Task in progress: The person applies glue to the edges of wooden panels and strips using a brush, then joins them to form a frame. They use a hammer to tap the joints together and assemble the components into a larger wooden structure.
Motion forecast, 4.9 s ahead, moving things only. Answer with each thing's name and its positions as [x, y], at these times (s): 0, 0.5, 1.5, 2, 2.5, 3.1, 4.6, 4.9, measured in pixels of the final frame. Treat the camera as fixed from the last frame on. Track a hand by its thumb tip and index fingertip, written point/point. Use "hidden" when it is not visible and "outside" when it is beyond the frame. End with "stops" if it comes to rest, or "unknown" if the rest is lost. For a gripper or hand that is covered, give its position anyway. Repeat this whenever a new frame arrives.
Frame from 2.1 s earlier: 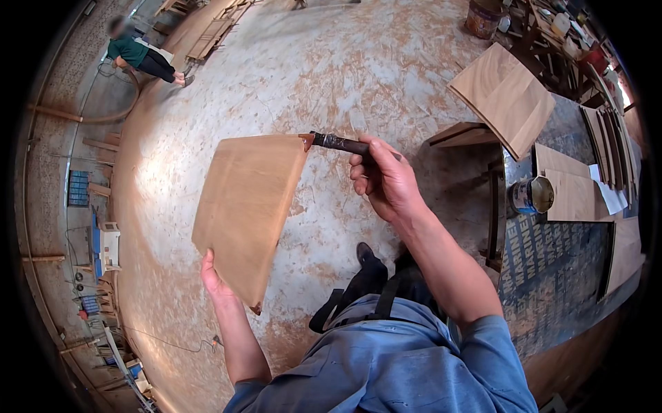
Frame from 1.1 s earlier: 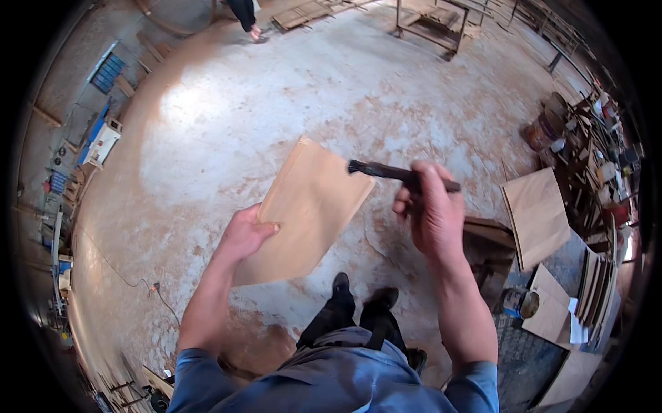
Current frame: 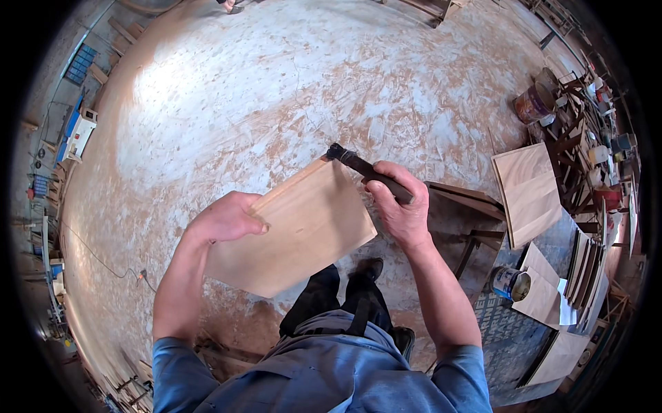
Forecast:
pale plain wooden panel: [298, 229] [301, 224] [288, 217] [293, 213] [314, 207] [304, 204] [323, 226] [326, 218]
dark-handled glue brush: [369, 172] [380, 179] [407, 207] [405, 206] [444, 199] [409, 239] [416, 205] [435, 220]
left hand: [265, 228]/[271, 217] [263, 226]/[270, 212] [219, 230]/[221, 204] [215, 218]/[216, 194] [246, 234]/[251, 216] [260, 228]/[272, 219] [257, 245]/[266, 242] [244, 240]/[255, 232]
right hand: [366, 183]/[373, 170] [386, 184]/[386, 175] [415, 208]/[408, 203] [402, 215]/[405, 204] [456, 201]/[449, 196] [418, 235]/[411, 233] [426, 203]/[421, 204] [443, 217]/[438, 219]

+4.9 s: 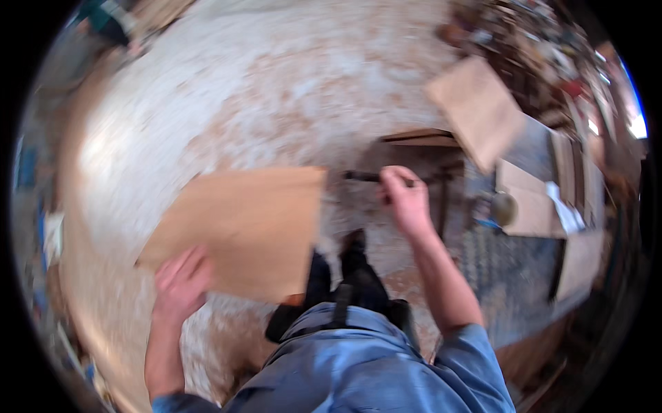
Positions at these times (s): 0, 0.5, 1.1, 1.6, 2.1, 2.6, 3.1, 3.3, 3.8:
pale plain wooden panel: [246, 227] [221, 153] [476, 297] [492, 330] [508, 311] stops
wooden panel with striped grain: [476, 110] [476, 110] [476, 110] [476, 110] [476, 110] [476, 110] [477, 88] [478, 42] [359, 182]
dark-handled glue brush: [378, 178] [509, 275] [519, 392] outside [516, 358] [516, 264] [529, 267] [544, 243] [484, 143]
left hand: [198, 274]/[203, 264] [173, 200]/[171, 180] [460, 265]/[466, 250] [484, 315]/[485, 311] [470, 230]/[465, 235] [427, 106]/[430, 111] [442, 92]/[439, 87] [425, 42]/[415, 33] [309, 155]/[285, 146]
right hand: [385, 172]/[381, 175] [526, 294]/[518, 287] outside/[515, 404] outside [518, 375]/[519, 364] [533, 283]/[526, 269] [543, 283]/[536, 273] [558, 257]/[551, 249] [494, 156]/[485, 136]

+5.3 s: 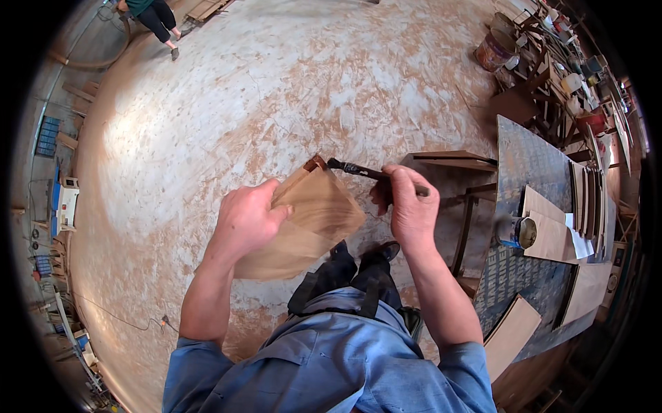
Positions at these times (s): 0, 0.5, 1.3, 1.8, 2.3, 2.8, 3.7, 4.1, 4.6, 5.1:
wooden panel with striped grain: [302, 222] [298, 205] [316, 200] [343, 210] [354, 211] [337, 197] [338, 197] [333, 201] [306, 182] [305, 185]
dark-handled glue brush: [378, 176] [384, 184] [435, 170] [425, 185] [424, 191] [437, 180] [432, 176] [438, 159] [450, 199] [428, 197]
left hand: [288, 211]/[274, 200] [305, 222]/[300, 218] [282, 238]/[287, 231] [265, 258]/[267, 251] [271, 255]/[273, 251] [238, 233]/[225, 211] [220, 220]/[211, 193] [220, 218]/[213, 189] [198, 208]/[200, 194] unknown
right hand: [393, 168]/[381, 169] [381, 173]/[384, 181] [445, 160]/[438, 165] [431, 175]/[426, 181] [432, 181]/[426, 188] [458, 173]/[443, 178] [454, 166]/[438, 176] [459, 148]/[442, 159] [467, 192]/[453, 193] [434, 199]/[428, 193]

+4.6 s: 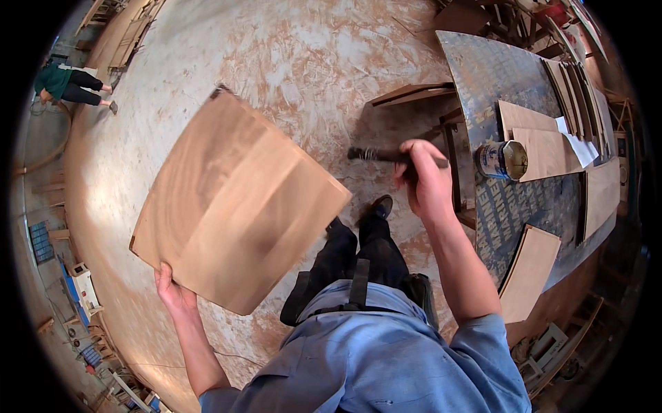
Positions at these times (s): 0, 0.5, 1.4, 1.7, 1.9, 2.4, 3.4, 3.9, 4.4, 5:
wooden panel with striped grain: [233, 201] [236, 202] [241, 203] [236, 202] [228, 170] [239, 147] [241, 144] [240, 144] [239, 139] [242, 137]
dark-handled glue brush: [396, 157] [369, 163] [385, 150] [378, 160] [363, 183] [327, 225] [328, 232] [319, 229] [334, 216] [328, 217]
right hand: [414, 141]/[399, 148] [376, 164]/[369, 158] [392, 147]/[383, 143] [387, 154]/[380, 151] [377, 183]/[365, 176] [330, 217]/[330, 221] [322, 240]/[327, 231] [314, 231]/[318, 225] [347, 206]/[336, 205] [339, 211]/[328, 207]

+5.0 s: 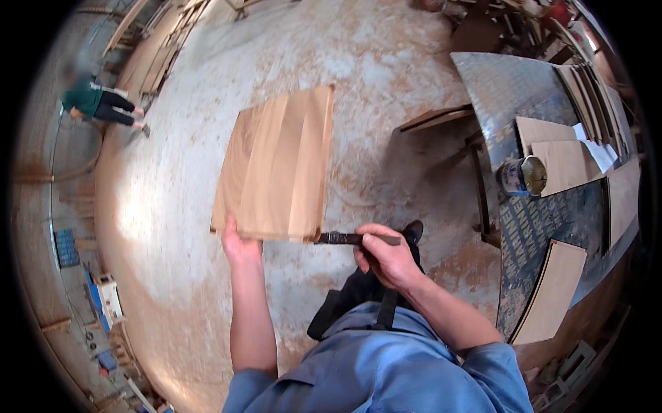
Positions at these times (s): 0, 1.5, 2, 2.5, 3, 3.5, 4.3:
wooden panel with striped grain: [275, 165] [275, 194] [277, 198] [268, 203] [243, 206] [223, 218] [469, 246]
dark-handled glue brush: [357, 240] [402, 164] [412, 155] [560, 182] [534, 175] [535, 177] [536, 180]
left hand: [229, 215]/[237, 205] [212, 238]/[224, 229] [214, 241]/[224, 231] [207, 243]/[218, 233] [212, 256]/[215, 245] [215, 260]/[217, 251] [333, 203]/[350, 189]
right hand: [367, 234]/[357, 231] [392, 176]/[392, 158] [420, 159]/[408, 150] [562, 181]/[549, 183] [556, 176]/[551, 191] [549, 202]/[545, 200] [475, 331]/[464, 329]

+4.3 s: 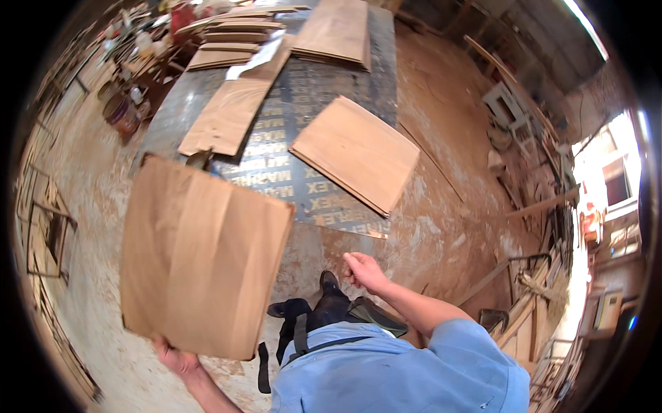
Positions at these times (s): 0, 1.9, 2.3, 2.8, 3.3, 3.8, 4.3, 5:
wooden panel with striped grain: [203, 260] [351, 153] [351, 153] [351, 153] [351, 153] [351, 153] [351, 153] hidden
left hand: [152, 332]/[154, 315] [292, 303]/[291, 297] [243, 373]/[252, 366] [200, 402]/[207, 401] [163, 382]/[171, 385] [112, 341]/[115, 344] [72, 293]/[76, 295] [50, 258]/[54, 262]
right hand: [344, 256]/[341, 265] [355, 332]/[351, 328] [326, 388]/[322, 378] [276, 401]/[277, 394] [191, 353]/[202, 347] [124, 298]/[132, 298] [86, 263]/[91, 268] [59, 217]/[62, 220]

